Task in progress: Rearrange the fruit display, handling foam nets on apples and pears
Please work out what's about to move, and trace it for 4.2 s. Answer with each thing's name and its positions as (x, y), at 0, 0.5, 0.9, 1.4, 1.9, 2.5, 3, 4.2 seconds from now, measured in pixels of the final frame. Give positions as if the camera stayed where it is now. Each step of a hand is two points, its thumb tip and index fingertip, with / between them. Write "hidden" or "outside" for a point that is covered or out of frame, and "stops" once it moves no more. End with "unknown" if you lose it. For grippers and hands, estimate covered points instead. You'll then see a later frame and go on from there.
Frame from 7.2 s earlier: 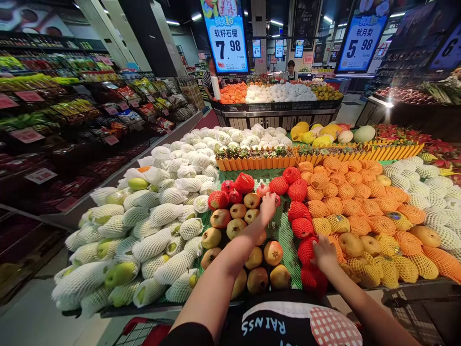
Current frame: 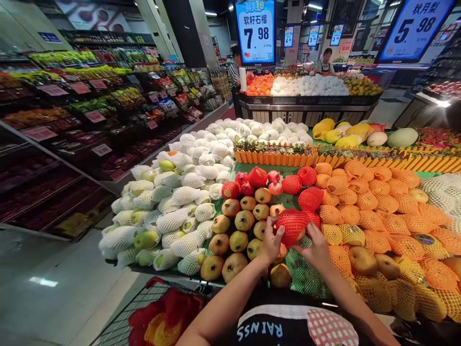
yellow pomegranate: (292, 227) (300, 255) (306, 276) (303, 281) stops
red foam net: (292, 227) (179, 246) hidden hidden hidden hidden hidden hidden
yellow-pink pomegranate: (311, 222) (311, 222) (311, 222) (311, 222) (306, 231) (300, 242) (296, 256) hidden
red foam net: (311, 222) (311, 222) (311, 222) (311, 222) (306, 234) (342, 233) (341, 256) hidden
red-yellow pomegranate: (310, 199) (310, 199) (310, 199) (310, 199) (310, 199) (310, 199) (306, 236) (316, 235)
red foam net: (310, 199) (310, 199) (310, 199) (310, 199) (310, 199) (310, 199) (308, 242) (329, 270)
left hand: (283, 225)/(279, 224) (175, 261)/(160, 265) unknown

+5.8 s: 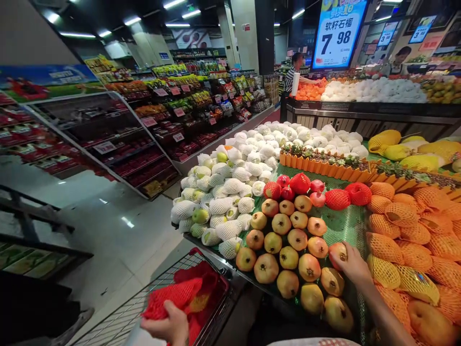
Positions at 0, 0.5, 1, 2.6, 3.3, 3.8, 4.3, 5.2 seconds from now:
yellow-pink pomegranate: (272, 190) (272, 190) (272, 190) hidden (313, 258) (326, 247) (345, 217) (340, 231)
red foam net: (272, 190) (272, 190) (272, 190) hidden (312, 254) (365, 265) (344, 279) (366, 264)
left hand: (171, 297)/(149, 301) (243, 209)/(242, 202) (265, 224)/(266, 208) unknown
right hand: (334, 252)/(340, 244) (334, 257)/(362, 258) unknown

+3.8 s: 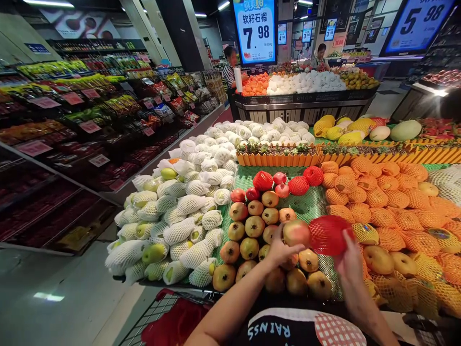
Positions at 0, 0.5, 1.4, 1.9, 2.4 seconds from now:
yellow-pink pomegranate: (296, 234) (307, 200) (307, 213) stops
red foam net: (329, 235) (318, 253) (330, 235) (131, 292) (150, 342)
left hand: (303, 249)/(291, 225) (314, 212)/(309, 191) (325, 234)/(322, 210) (140, 292)/(130, 297) (170, 299)/(145, 309)
right hand: (343, 232)/(341, 228) (309, 234)/(312, 231) (333, 223)/(327, 220) (294, 187)/(299, 181) (293, 192)/(303, 181)

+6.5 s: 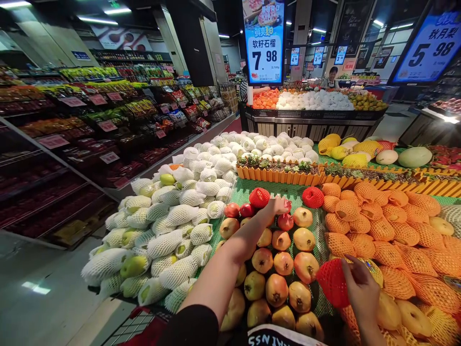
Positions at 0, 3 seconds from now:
red foam net: (259, 198) outside
left hand: (291, 219)/(289, 205) outside
right hand: (342, 260)/(345, 259) (252, 201)/(256, 191)

